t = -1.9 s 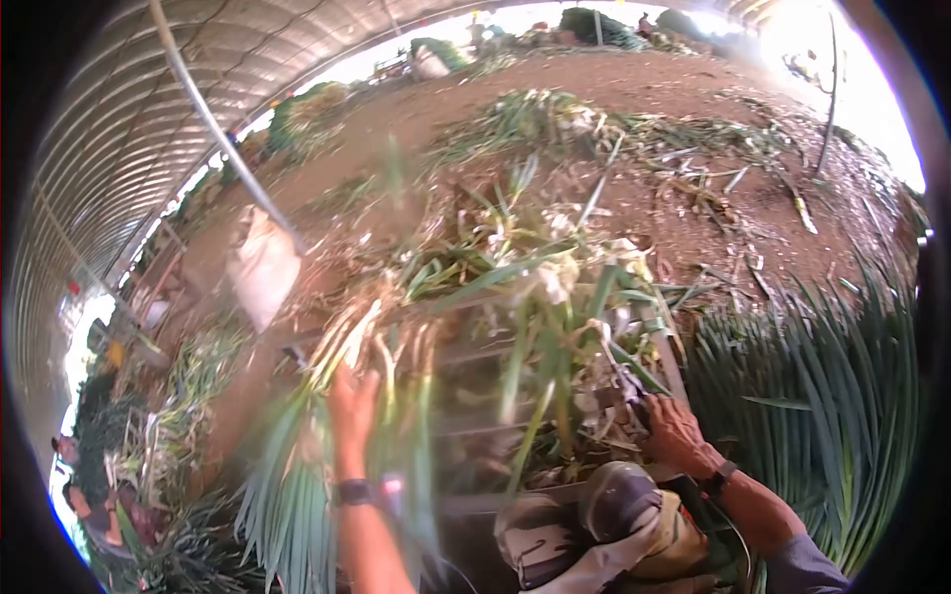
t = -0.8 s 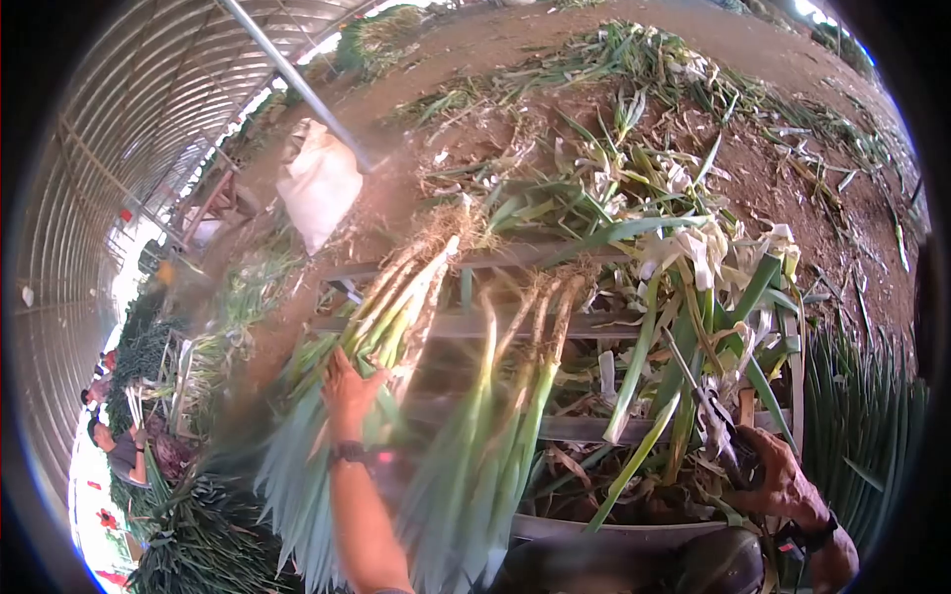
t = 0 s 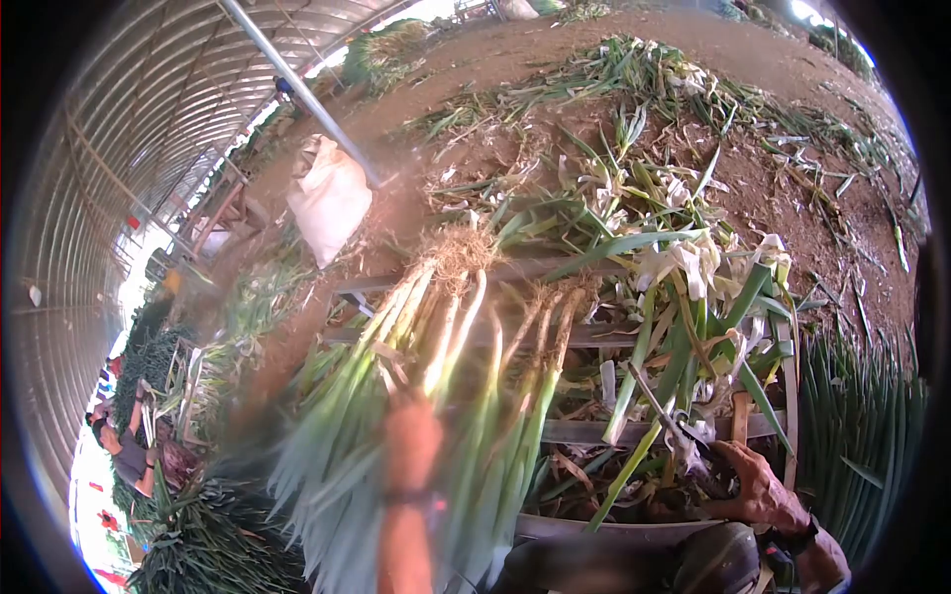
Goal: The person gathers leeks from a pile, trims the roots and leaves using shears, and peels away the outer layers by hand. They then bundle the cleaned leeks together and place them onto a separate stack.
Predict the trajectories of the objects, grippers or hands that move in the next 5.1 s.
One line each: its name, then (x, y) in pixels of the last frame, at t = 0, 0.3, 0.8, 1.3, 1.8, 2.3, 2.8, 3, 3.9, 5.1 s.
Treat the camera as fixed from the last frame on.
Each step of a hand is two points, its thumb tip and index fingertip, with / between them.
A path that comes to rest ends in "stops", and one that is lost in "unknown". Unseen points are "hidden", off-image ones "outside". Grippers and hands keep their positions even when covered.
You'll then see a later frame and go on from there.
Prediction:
air blow gun with long nozzle: (692, 450) (697, 455) (694, 456) (689, 457) (691, 461) (698, 461) (695, 463) (695, 465) (693, 464) (668, 457)
bunch of unpeeled leeks: (423, 379) (418, 380) (417, 376) (475, 409) (492, 417) (492, 417) (492, 417) (492, 417) (531, 424) (500, 423)
thin leek with loose leaf: hidden hidden hidden hidden hidden hidden (439, 395) (437, 397) (455, 395) (463, 383)
left hand: (428, 419)/(418, 397) (479, 453)/(458, 427) (423, 401)/(399, 383) (461, 458)/(445, 442) (426, 429)/(388, 399) (433, 438)/(415, 420) (462, 441)/(438, 412) (460, 437)/(443, 404) (533, 428)/(521, 412) (468, 390)/(460, 382)
right hand: (708, 514)/(715, 448) (712, 516)/(720, 450) (708, 512)/(716, 451) (706, 516)/(714, 454) (704, 515)/(712, 457) (711, 515)/(718, 458) (708, 516)/(715, 461) (707, 516)/(714, 461) (707, 514)/(713, 461) (689, 511)/(693, 446)

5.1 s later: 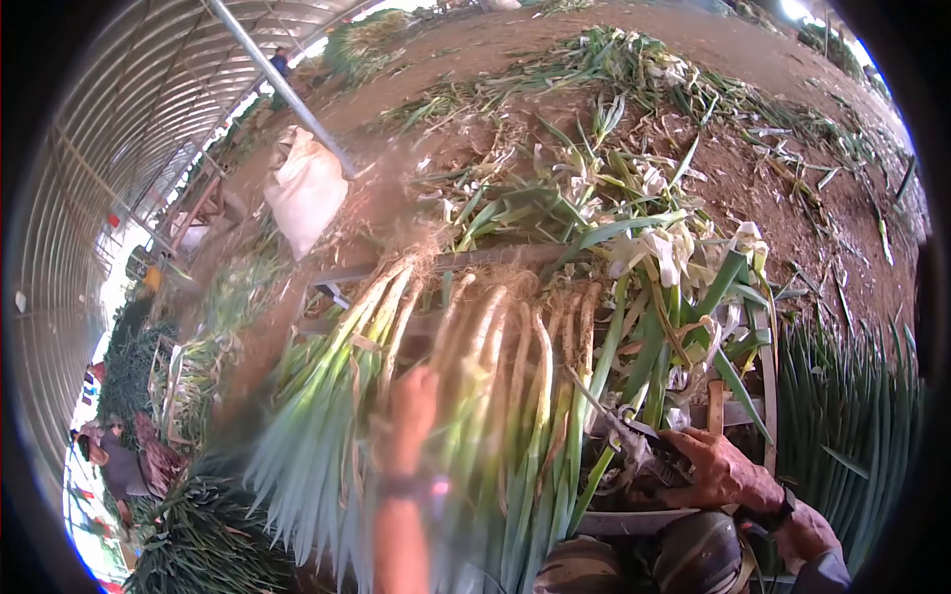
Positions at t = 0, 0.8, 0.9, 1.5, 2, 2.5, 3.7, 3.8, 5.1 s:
air blow gun with long nozzle: (639, 445) (609, 431) (587, 421) (541, 410) (543, 412) (571, 442) (607, 563) (609, 570) (641, 546)
thin leek with loose leaf: (432, 371) (432, 380) (432, 381) (432, 388) (291, 419) hidden hidden hidden hidden
left hand: (438, 378)/(430, 371) (428, 398)/(415, 397) (435, 401)/(421, 398) (465, 439)/(452, 426) (284, 445)/(282, 441) unknown
right hand: (663, 501)/(665, 434) (642, 484)/(639, 423) (613, 468)/(609, 422) (556, 459)/(565, 405) (559, 457)/(576, 411) (589, 495)/(595, 463) outside/(612, 545) outside/(621, 552) (662, 593)/(666, 527)

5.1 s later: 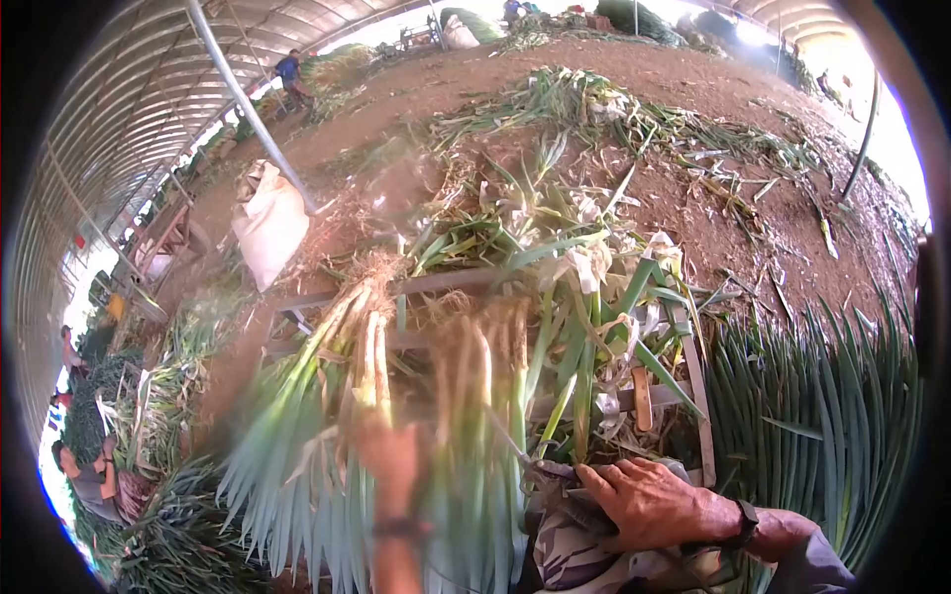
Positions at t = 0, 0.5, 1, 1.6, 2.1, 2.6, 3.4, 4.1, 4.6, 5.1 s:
air blow gun with long nozzle: (572, 487) (598, 428) (640, 420) (635, 434) (628, 446) (617, 424) (572, 392) (569, 383) (595, 410) (582, 382)
bunch of unpeeled leeks: (453, 416) (445, 426) (418, 413) stops
long leek: (519, 401) (519, 401) (519, 401) (560, 397) (543, 400) (541, 393) (518, 385) (523, 376) (519, 375) (536, 379)
slender leek: hidden hidden hidden (511, 388) (511, 388) (500, 383) (498, 366) stops
left hand: (415, 430)/(376, 408) (461, 453)/(449, 442) (528, 439)/(506, 424) (567, 446)/(562, 434) (535, 429)/(527, 431) (510, 409)/(508, 410) (522, 415)/(507, 395) (525, 425)/(515, 418) (519, 417)/(514, 409) (532, 431)/(515, 416)
right hand: (605, 535)/(590, 467) (620, 506)/(621, 426) (658, 470)/(652, 405) (661, 470)/(654, 428) (661, 476)/(651, 441) (636, 463)/(632, 424) (592, 430)/(600, 396) (590, 421)/(596, 384) (613, 445)/(615, 407) (599, 415)/(606, 381)

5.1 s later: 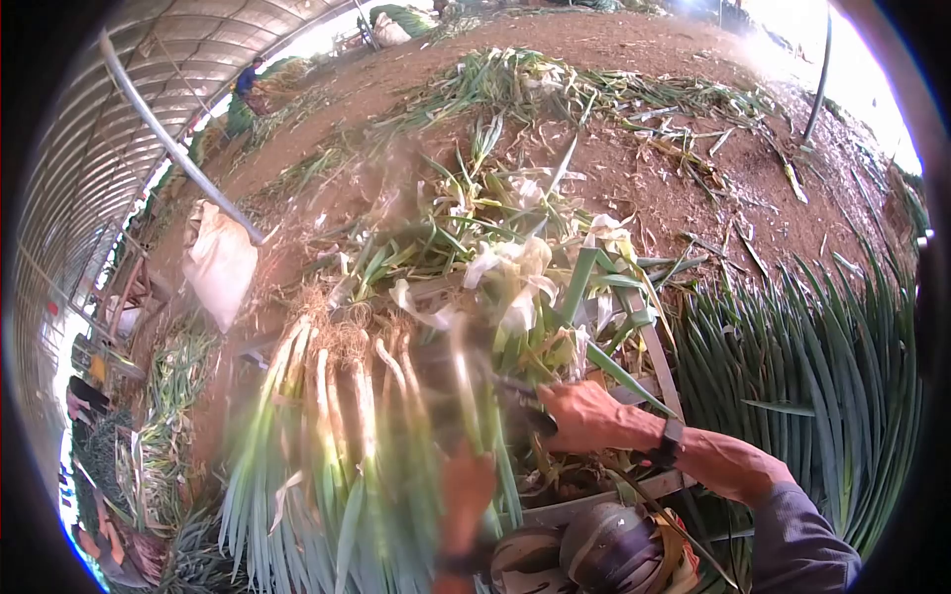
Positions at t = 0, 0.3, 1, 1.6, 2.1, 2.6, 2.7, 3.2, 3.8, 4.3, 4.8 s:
air blow gun with long nozzle: (523, 405) (525, 418) (510, 474) (486, 459) (490, 441) (483, 414) (492, 420) (480, 401) (488, 430) (482, 481) (463, 438)
long leek: (470, 413) (472, 426) (426, 405) stops
slender leek: (419, 408) (419, 408) (435, 437) (428, 431) (430, 429) (445, 418) (442, 418) (437, 414) (425, 416) (421, 405) (421, 405)
left hand: (485, 455)/(466, 441) (483, 473)/(463, 457) (460, 464)/(439, 457) (464, 459)/(446, 457) (459, 451)/(445, 444) (467, 444)/(453, 446) (467, 445)/(454, 447) (465, 450)/(454, 451) (460, 452)/(453, 455) (426, 471)/(407, 463) (443, 475)/(423, 458)
right hand: (547, 440)/(551, 401) (548, 455)/(550, 415) (547, 505)/(547, 466) (518, 496)/(526, 457) (522, 480)/(526, 440) (513, 448)/(521, 412) (521, 457)/(526, 418) (508, 433)/(518, 401) (518, 458)/(522, 418) (509, 490)/(493, 475) (499, 466)/(498, 430)

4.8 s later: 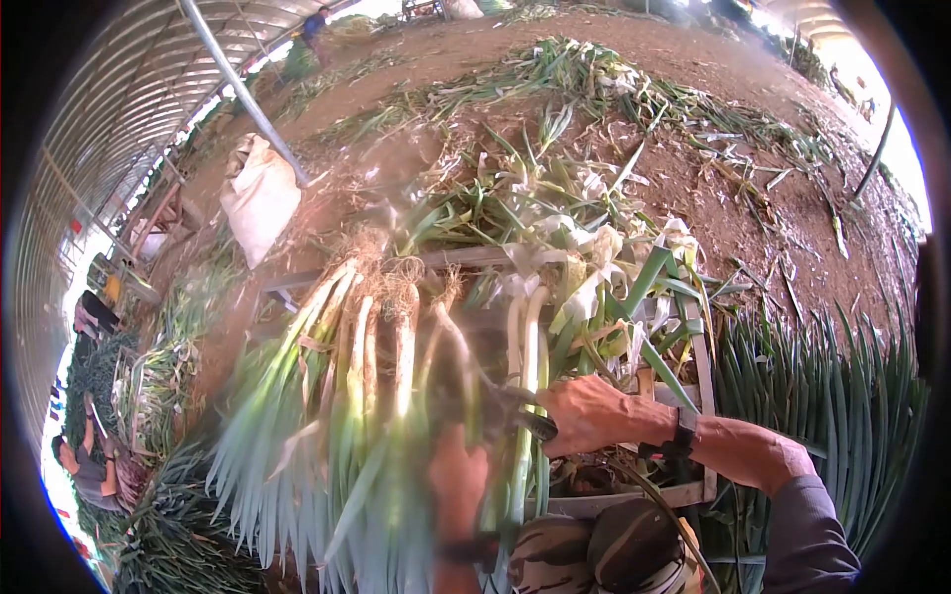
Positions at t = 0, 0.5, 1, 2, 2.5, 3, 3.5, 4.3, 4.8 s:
air blow gun with long nozzle: (517, 411) (503, 391) (515, 404) (509, 415) (507, 395) (502, 417) (493, 465) (487, 478) (489, 470)
thin leek: (423, 379) (423, 379) (432, 381) (450, 385) (453, 384) (462, 398) stops
thick leek: hidden hidden hidden (405, 398) (405, 398) (407, 413) (415, 411) (426, 412) (428, 407)
left hand: (477, 448)/(459, 428) (478, 448)/(459, 429) (482, 447)/(460, 436) (450, 422)/(436, 415) (457, 433)/(447, 427) (430, 450)/(409, 442) (423, 450)/(412, 452) (452, 445)/(421, 445) (444, 440)/(427, 443)
right hand: (550, 447)/(554, 410) (532, 425)/(541, 394) (544, 435)/(547, 400) (541, 455)/(545, 419) (532, 415)/(528, 400) (530, 441)/(512, 415) (525, 483)/(508, 463) (524, 512)/(532, 480) (523, 506)/(526, 467)

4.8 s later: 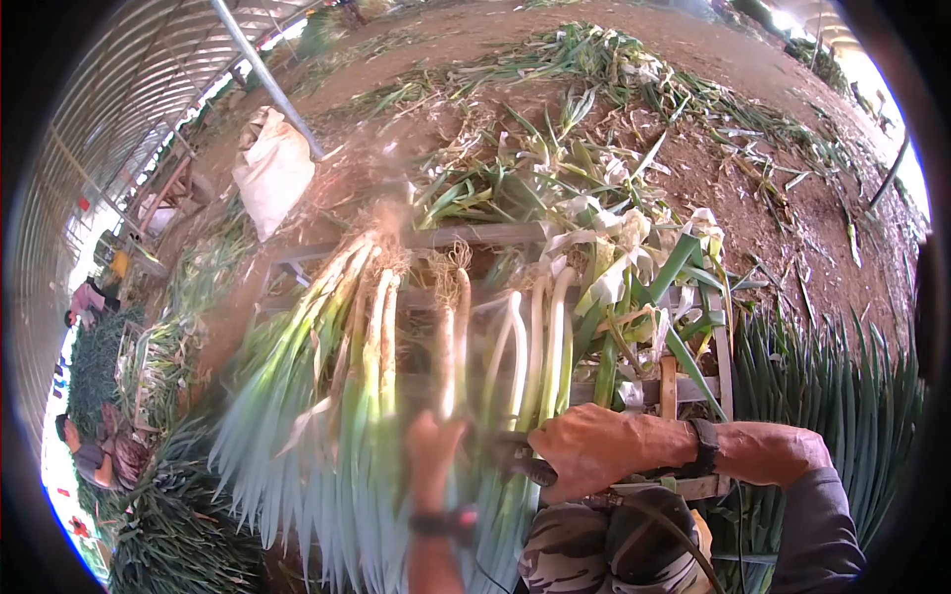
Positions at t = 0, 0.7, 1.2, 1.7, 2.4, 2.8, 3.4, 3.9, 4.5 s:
air blow gun with long nozzle: (517, 454) (521, 437) (517, 398) (508, 353) (521, 433) (495, 465) (468, 431) (494, 431) (555, 415)
thick leek: (446, 386) (436, 381) (439, 380) (443, 384) (435, 395) (426, 408) (433, 406) (432, 394) (462, 368)
thick leek: (388, 374) (388, 374) (388, 374) (388, 374) (388, 374) (388, 374) (388, 374) (388, 374) (433, 374)
left hand: (462, 421)/(444, 424) (447, 417)/(436, 410) (444, 416)/(434, 409) (449, 422)/(441, 411) (431, 454)/(417, 438) (437, 464)/(417, 453) (441, 455)/(423, 439) (438, 439)/(425, 427) (448, 407)/(431, 404)
right hand: (551, 493)/(554, 452) (549, 473)/(555, 435) (545, 431)/(539, 410) (537, 385)/(506, 363) (553, 460)/(534, 427) (534, 499)/(537, 462) (505, 465)/(517, 431) (530, 464)/(529, 433) (577, 457)/(590, 415)

